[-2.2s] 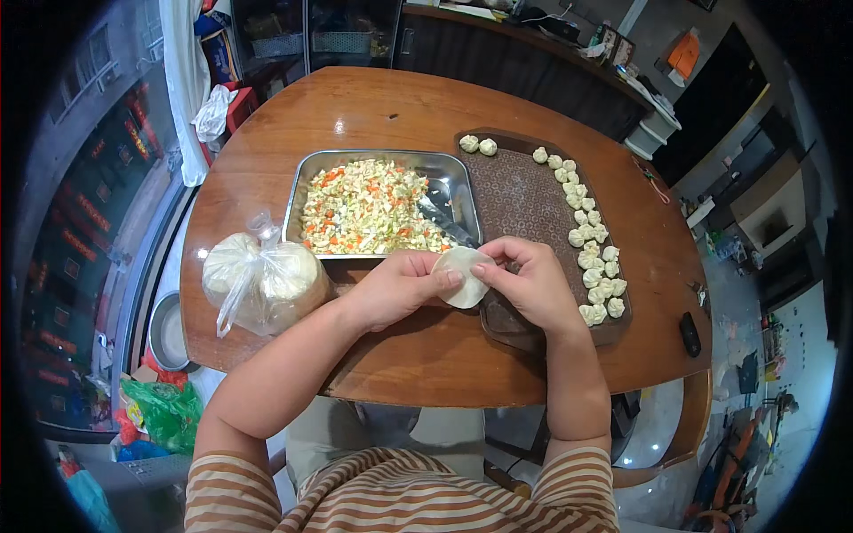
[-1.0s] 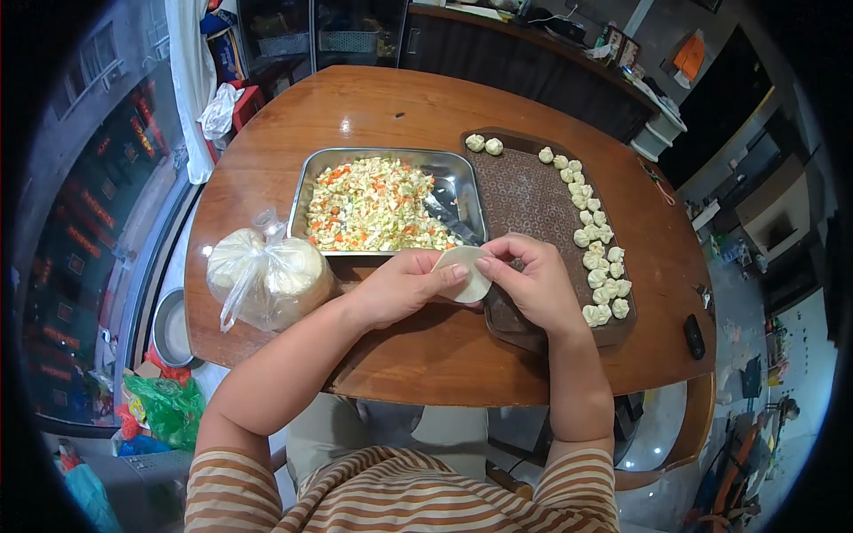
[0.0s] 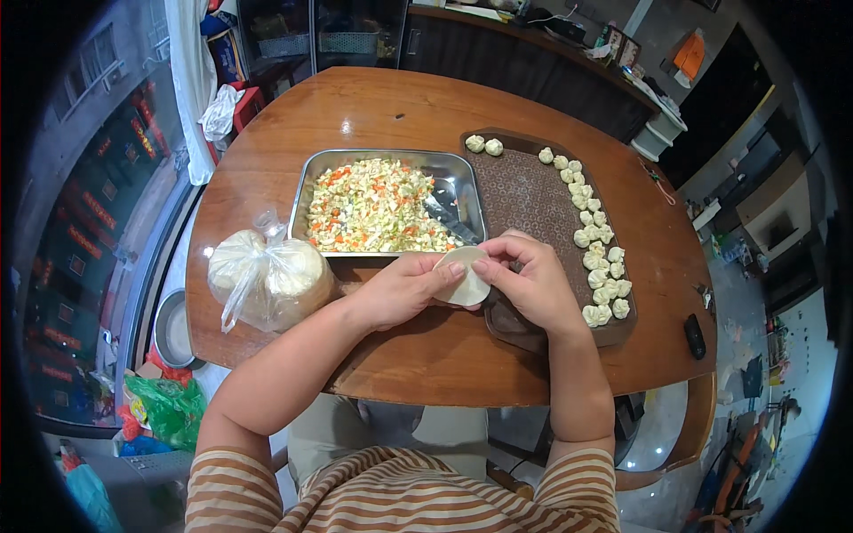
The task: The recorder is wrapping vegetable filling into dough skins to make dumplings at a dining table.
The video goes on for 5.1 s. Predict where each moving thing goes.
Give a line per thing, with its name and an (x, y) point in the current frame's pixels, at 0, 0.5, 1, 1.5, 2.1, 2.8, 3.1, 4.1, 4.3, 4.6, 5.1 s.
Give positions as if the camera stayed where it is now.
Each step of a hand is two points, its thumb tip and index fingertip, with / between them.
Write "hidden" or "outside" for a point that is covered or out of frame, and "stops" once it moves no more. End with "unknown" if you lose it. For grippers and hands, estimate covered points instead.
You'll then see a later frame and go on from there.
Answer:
left hand: (462, 263)/(479, 280) (466, 267)/(482, 284) (465, 266)/(482, 285) (468, 269)/(485, 286) (460, 259)/(484, 271) (452, 255)/(469, 259) (460, 262)/(474, 268) (467, 270)/(479, 282) stops

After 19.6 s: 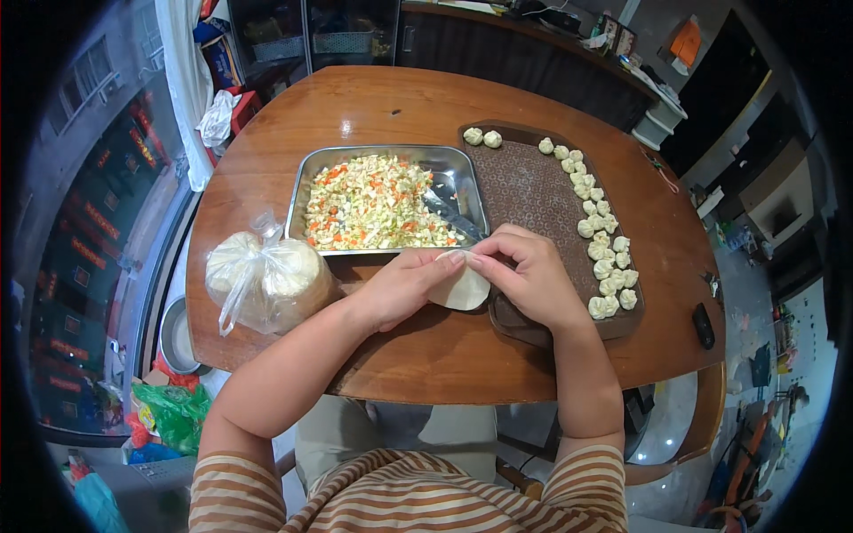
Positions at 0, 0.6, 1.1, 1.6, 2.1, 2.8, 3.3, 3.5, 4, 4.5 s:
round dumpling wrapper: (460, 281) (462, 273) (463, 273) (468, 272) (465, 270) (460, 268) (464, 264) stops
left hand: (460, 255)/(476, 270) (463, 260)/(478, 265) (465, 265)/(477, 267) (468, 272)/(481, 271) (459, 256)/(475, 261) (462, 262)/(472, 262) (462, 263)/(475, 259) (461, 262)/(474, 260) (454, 249)/(471, 254) (453, 244)/(471, 248)

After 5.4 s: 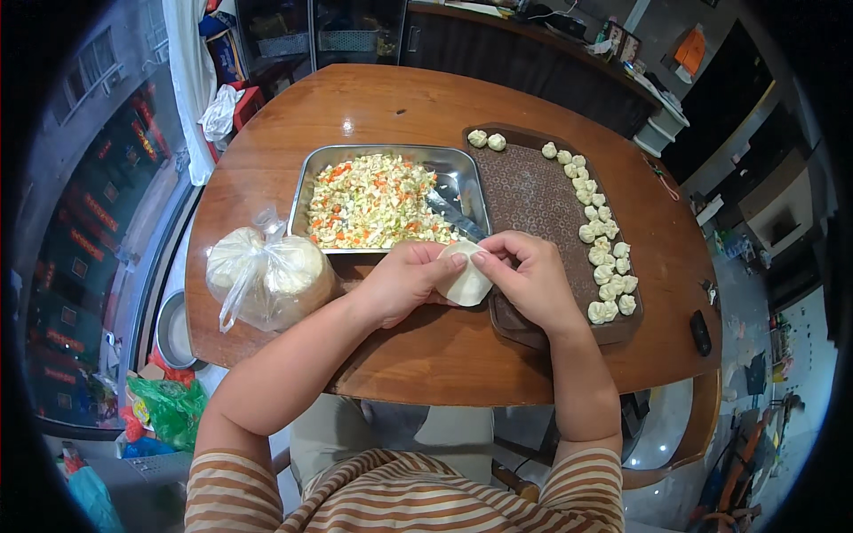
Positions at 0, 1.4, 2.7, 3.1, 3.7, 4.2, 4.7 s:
left hand: (462, 252)/(475, 264) (472, 272)/(484, 272) stops

